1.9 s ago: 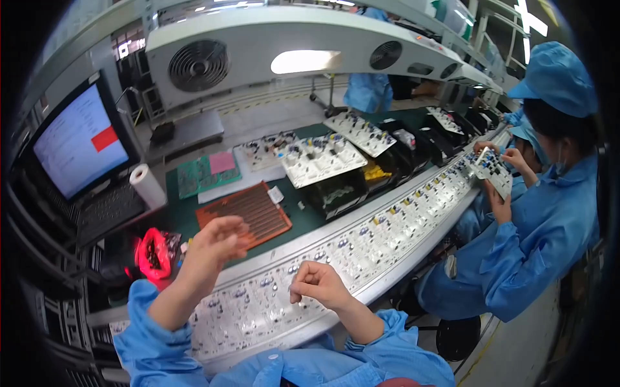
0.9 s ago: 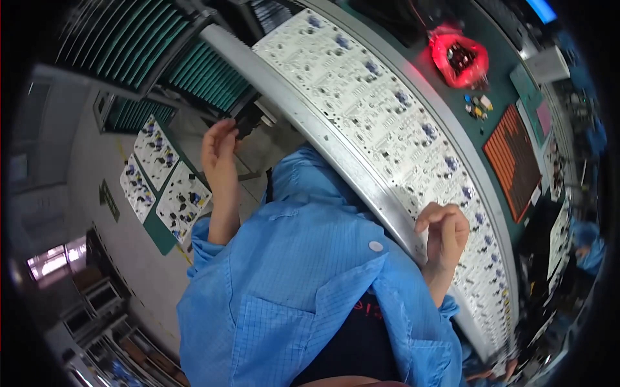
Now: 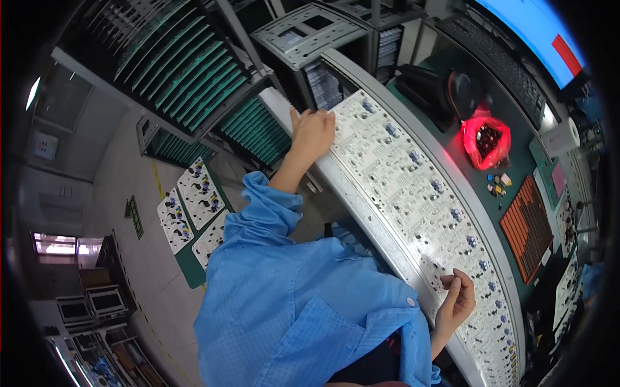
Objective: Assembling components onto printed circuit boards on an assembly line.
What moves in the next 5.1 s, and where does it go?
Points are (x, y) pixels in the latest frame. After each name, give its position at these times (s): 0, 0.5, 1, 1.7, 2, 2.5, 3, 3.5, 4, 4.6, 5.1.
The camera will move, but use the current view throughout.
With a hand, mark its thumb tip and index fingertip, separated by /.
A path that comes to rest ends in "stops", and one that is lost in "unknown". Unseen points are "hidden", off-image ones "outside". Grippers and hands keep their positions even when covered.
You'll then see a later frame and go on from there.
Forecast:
left hand: (334, 116)/(330, 119) (326, 113)/(321, 113) (325, 112)/(320, 107) (324, 109)/(321, 104) (330, 116)/(330, 113) (329, 118)/(331, 113) (326, 120)/(328, 106) (424, 144)/(434, 137) (488, 190)/(497, 190) (470, 126)/(474, 120) (469, 127)/(474, 126)
right hand: (458, 280)/(455, 271) (469, 268)/(472, 262) (502, 211)/(506, 207) (503, 213)/(506, 207) (506, 212)/(507, 207) (507, 212)/(508, 205) (505, 214)/(506, 208) (517, 219)/(519, 214) (524, 232)/(527, 229) (518, 203)/(520, 200) (517, 199)/(522, 195)

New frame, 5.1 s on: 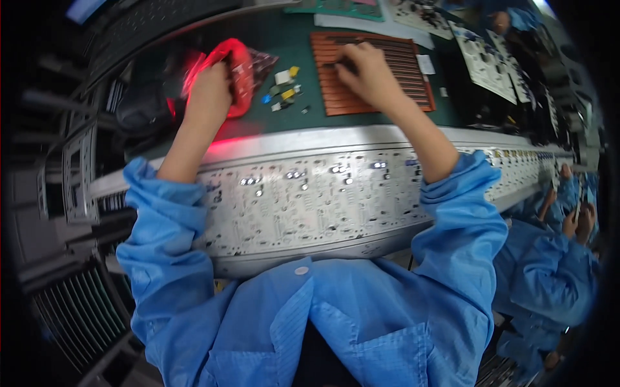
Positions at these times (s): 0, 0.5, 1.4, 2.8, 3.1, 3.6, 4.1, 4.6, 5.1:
small black square component: hidden (226, 61) (174, 229) (158, 233) (174, 233) (177, 236) (179, 237) (182, 246) (196, 254)
tiny dark leaded component: hidden (337, 77) (284, 174) (206, 186) (208, 184) (211, 183) (213, 182) (222, 230) (238, 231)
left hand: (221, 83)/(225, 76) (223, 74)/(226, 67) (174, 235)/(171, 225) (159, 238)/(151, 228) (174, 238)/(170, 227) (176, 242)/(176, 228) (178, 243)/(178, 228) (182, 252)/(182, 236) (198, 262)/(195, 244)
right hand: (341, 67)/(342, 59) (345, 82)/(343, 72) (294, 177)/(291, 162) (212, 187)/(209, 179) (214, 186)/(211, 177) unknown

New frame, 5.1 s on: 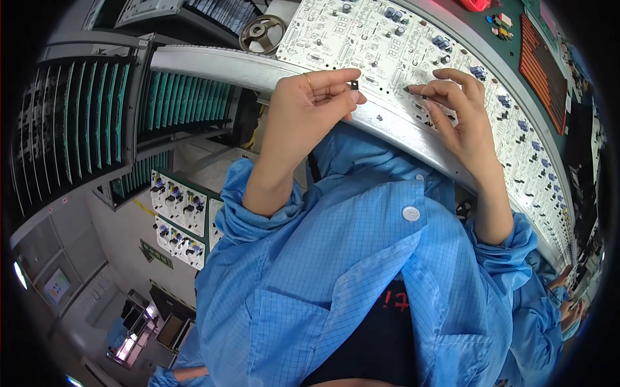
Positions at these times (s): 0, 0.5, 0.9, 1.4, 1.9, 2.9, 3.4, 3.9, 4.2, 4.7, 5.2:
small black square component: (355, 85) (354, 92) (361, 99) (352, 83) (340, 70) (278, 39) (275, 37) (271, 34) (266, 30) hidden hidden
tiny dark leaded component: (424, 97) (429, 89) (417, 31) (412, 33) (414, 34) hidden hidden hidden hidden hidden hidden
left hand: (355, 96)/(358, 74) (360, 103)/(362, 79) (351, 99)/(357, 88) (343, 88)/(347, 77) (333, 74)/(336, 62) (270, 42)/(271, 33) unknown
right hand: (437, 105)/(430, 90) (440, 93)/(435, 81) (426, 37)/(427, 28) (420, 39)/(421, 31) (421, 43)/(424, 36) (415, 44)/(413, 42) (410, 41)/(411, 43) (411, 48)/(414, 46) (437, 73)/(446, 64) (541, 161)/(549, 155) (541, 209)/(546, 220)

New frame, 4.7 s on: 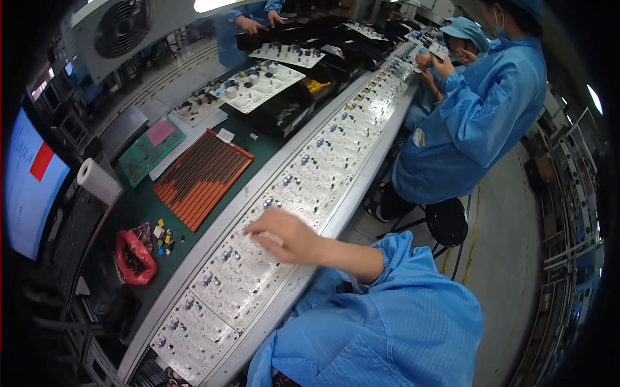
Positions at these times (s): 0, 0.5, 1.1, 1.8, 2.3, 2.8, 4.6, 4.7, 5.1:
left hand: (172, 386)/(170, 384) outside (172, 386)/(171, 386) (171, 386)/outside (171, 385)/(170, 386) outside (177, 386)/(172, 385) stops
right hand: (259, 242)/(251, 233) (349, 153)/(361, 142) (366, 160)/(379, 152) (370, 162)/(378, 152) unknown

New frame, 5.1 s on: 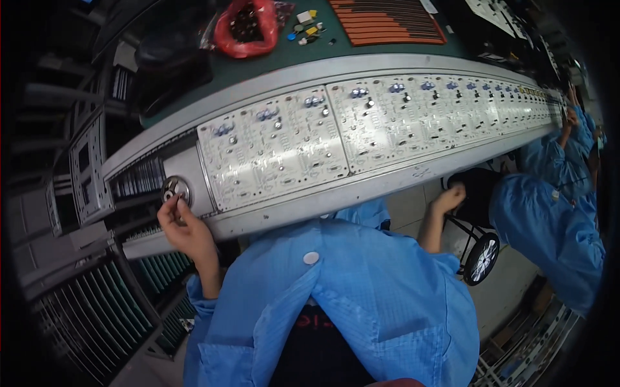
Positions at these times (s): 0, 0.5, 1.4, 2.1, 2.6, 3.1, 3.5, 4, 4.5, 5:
small black square component: (179, 195) (183, 178) (216, 162) (271, 176) (265, 169) (268, 171) hidden hidden hidden hidden
left hand: (178, 203)/(173, 198) (183, 183)/(178, 180) (212, 169)/(205, 160) (263, 176)/(266, 169) (259, 171)/(262, 164) (264, 173)/(267, 167) (266, 177)/(270, 166) (266, 190)/(272, 170) (266, 123)/(273, 108) (317, 52)/(315, 42)
right hand: (457, 186)/(458, 183) (371, 168)/(359, 158) (359, 168)/(349, 154) (370, 148)/(357, 137) (368, 147)/(354, 136) (369, 150)/(354, 138) (371, 143)/(359, 130) (359, 41)/(355, 34) (346, 36)/(343, 31) (343, 14)/(342, 11)

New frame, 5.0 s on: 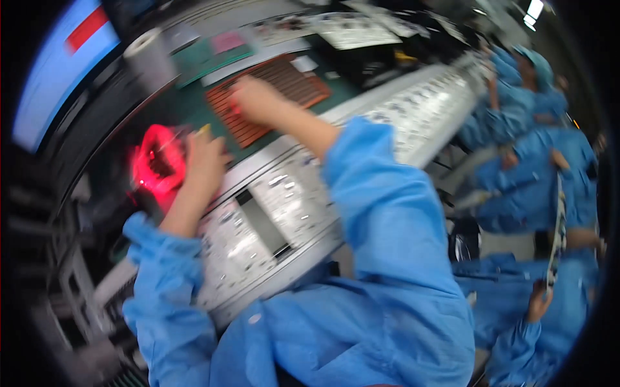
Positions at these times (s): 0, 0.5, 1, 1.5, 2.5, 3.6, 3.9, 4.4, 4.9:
small black square component: hidden hidden (196, 239) (164, 246) (167, 252) (167, 248) (168, 251) (173, 251) (176, 253)
tiny dark leaded component: hidden hidden hidden (337, 145) (246, 201) (215, 234) (196, 240) stops
left hand: (230, 156)/(226, 148) (232, 147)/(229, 142) (187, 241)/(187, 232) (160, 252)/(159, 245) (166, 257)/(165, 249) (166, 254)/(166, 248) (166, 256)/(166, 250) (172, 255)/(171, 250) (174, 257)/(174, 253)
right hand: (244, 106)/(243, 104) (243, 100)/(241, 96) (303, 96)/(300, 91) (342, 148)/(342, 143) (251, 204)/(249, 195) (221, 234)/(217, 224) (202, 240)/(196, 234) (202, 241)/(198, 236) (206, 241)/(202, 237)

